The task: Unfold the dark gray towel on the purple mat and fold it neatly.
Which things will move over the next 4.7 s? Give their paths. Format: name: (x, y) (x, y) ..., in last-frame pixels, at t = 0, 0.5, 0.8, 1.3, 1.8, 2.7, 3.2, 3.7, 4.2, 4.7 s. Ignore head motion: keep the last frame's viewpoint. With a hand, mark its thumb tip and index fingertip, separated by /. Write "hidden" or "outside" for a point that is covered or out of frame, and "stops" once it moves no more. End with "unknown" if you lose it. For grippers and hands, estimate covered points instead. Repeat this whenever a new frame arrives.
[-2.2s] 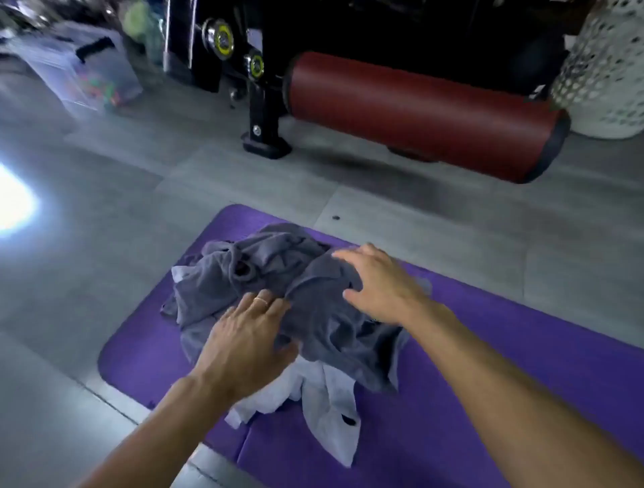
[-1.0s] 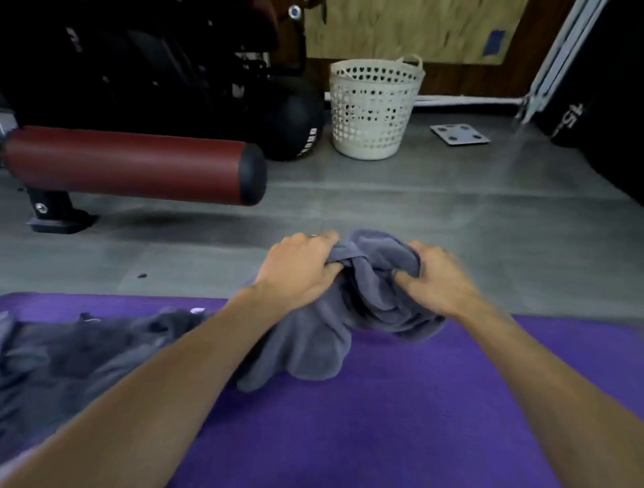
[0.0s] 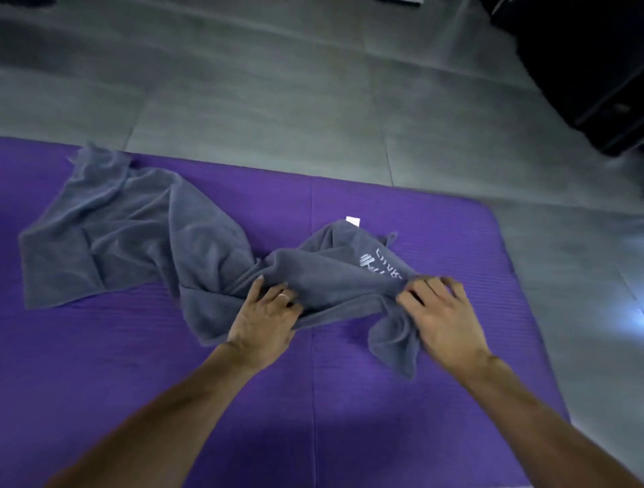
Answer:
dark gray towel with white logo: (221, 262) (256, 291) (241, 274) (245, 268) (198, 316) (186, 334) (184, 304) (231, 307) (273, 302) (309, 290)
left hand: (283, 349)/(292, 323) (221, 317)/(235, 278) (158, 278)/(159, 262) (59, 359)/(52, 306) outside (142, 269)/(139, 251) (138, 198)/(111, 188) (255, 203)/(259, 181) (327, 246)/(316, 229) (355, 227)/(359, 185)
right hand: (416, 313)/(406, 306) (262, 308)/(274, 258) (284, 272)/(283, 262) (210, 338)/(208, 316) (133, 363)/(149, 359) (182, 238)/(204, 256) (231, 190)/(236, 190) (326, 214)/(336, 202) (407, 241)/(421, 221) (436, 213)/(454, 195)

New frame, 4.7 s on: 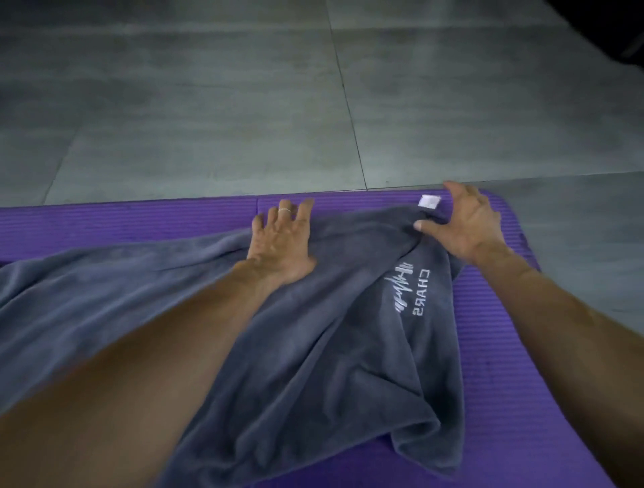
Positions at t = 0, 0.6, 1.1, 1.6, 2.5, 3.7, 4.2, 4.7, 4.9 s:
dark gray towel with white logo: (257, 347) (206, 361) (214, 361) (258, 373) (304, 320) (284, 342) (216, 374) (171, 388) (156, 406)
left hand: (308, 256)/(307, 200) (386, 420)/(388, 382) (379, 415)/(382, 402) outside (407, 379)/(408, 280) (412, 447)/(410, 388) outside/(207, 463) outside outside
right hand: (417, 221)/(442, 191) (405, 408)/(411, 394) (485, 401)/(478, 395) (603, 485)/outside (498, 233)/(501, 232) (520, 423)/(529, 382) outside outside outside

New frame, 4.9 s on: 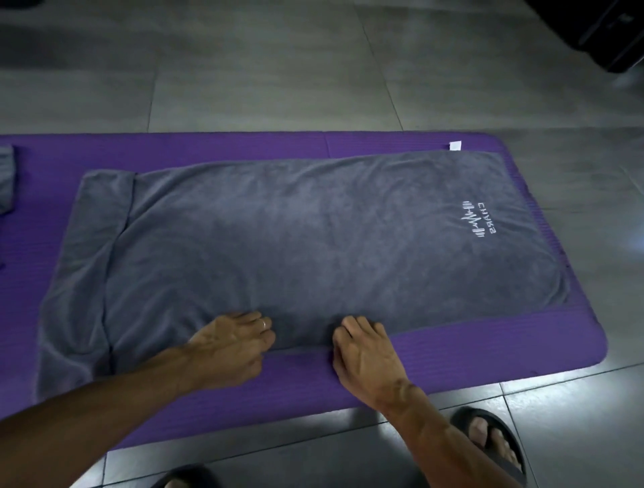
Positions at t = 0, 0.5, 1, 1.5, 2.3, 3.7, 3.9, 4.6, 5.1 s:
dark gray towel with white logo: (302, 252) (323, 253) (273, 261) (236, 244) (202, 260) (281, 247) (287, 260) (362, 239) (404, 235)
left hand: (258, 355)/(257, 350) (111, 365)/(60, 345) (63, 381)/(22, 364) (97, 353)/(95, 366) (94, 288)/(82, 282) (221, 234)/(206, 201) (238, 227)/(212, 197) (459, 220)/(439, 213) (492, 232)/(480, 209)
right hand: (339, 350)/(342, 348) (201, 373)/(196, 344) (158, 384)/(163, 377) (108, 239)/(122, 251) (102, 171)/(106, 162) (240, 199)/(233, 175) (266, 174)/(269, 150) (482, 168)/(486, 164) (494, 175)/(499, 172)

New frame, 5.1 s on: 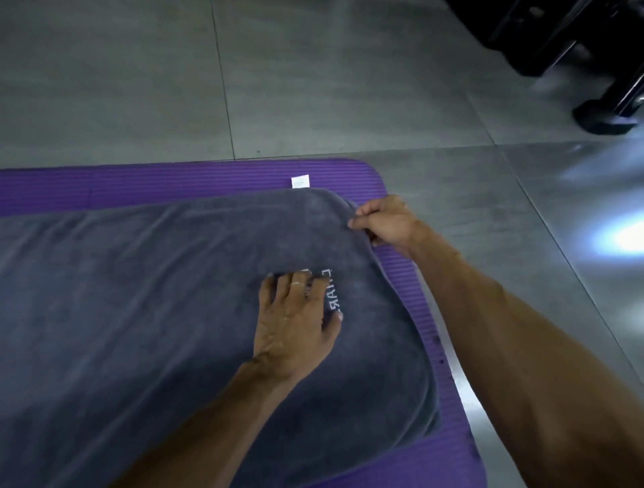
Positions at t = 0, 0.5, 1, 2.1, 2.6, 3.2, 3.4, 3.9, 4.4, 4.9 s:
dark gray towel with white logo: (196, 337) (194, 344) (2, 392) outside outside outside outside outside outside outside
left hand: (336, 319)/(323, 282) (386, 317)/(370, 322) (199, 328)/(194, 341) outside outside outside outside outside outside outside
right hand: (352, 226)/(355, 224) (355, 227)/(363, 225) (262, 219)/(262, 205) outside outside outside outside outside outside outside/(13, 218)

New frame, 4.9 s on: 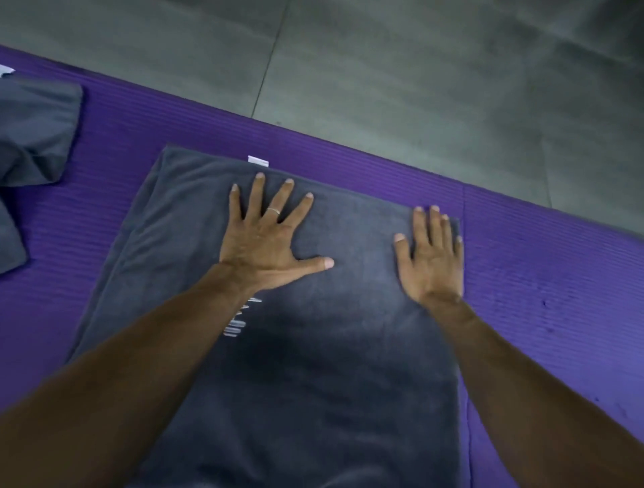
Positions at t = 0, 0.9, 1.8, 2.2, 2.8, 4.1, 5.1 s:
dark gray towel with white logo: (292, 327) (293, 329) (286, 339) (308, 345) (285, 340) (196, 326) (198, 319)
left hand: (330, 259)/(308, 189) (237, 411)/(240, 351) (371, 426)/(361, 361) (445, 385)/(499, 368) (414, 390)/(408, 356) (59, 386)/(52, 377) (228, 330)/(188, 277)
right hand: (398, 237)/(418, 211) (386, 413)/(407, 373) (436, 448)/(438, 396) (487, 324)/(483, 282) (444, 280)/(436, 271) (147, 209)/(150, 169) (218, 263)/(219, 230)

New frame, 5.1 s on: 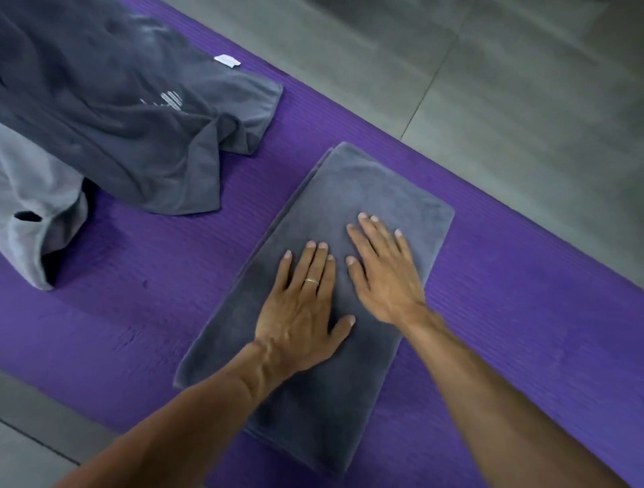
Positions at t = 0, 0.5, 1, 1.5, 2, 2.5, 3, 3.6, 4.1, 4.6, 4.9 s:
dark gray towel with white logo: (322, 297) (327, 293) (337, 297) (416, 347) (425, 339) (429, 394) (413, 381) (418, 373) (424, 363) (442, 367) (466, 376)
left hand: (348, 315)/(324, 259) (364, 344)/(347, 284) (369, 421)/(390, 340) (343, 455)/(349, 423) (357, 381)/(363, 391) (356, 350)/(354, 347) (341, 339)/(342, 325) (388, 406)/(370, 331) (385, 402)/(357, 338) (335, 413)/(344, 353) (346, 366)/(345, 337)
right hand: (353, 256)/(354, 229) (397, 268)/(421, 237) (457, 244)/(461, 236) (522, 429)/(555, 384) (491, 401)/(477, 380) (517, 358)/(517, 350) (495, 334)/(491, 327) (465, 390)/(466, 345) (501, 382)/(480, 339) (342, 479)/(344, 412) (384, 437)/(375, 431)

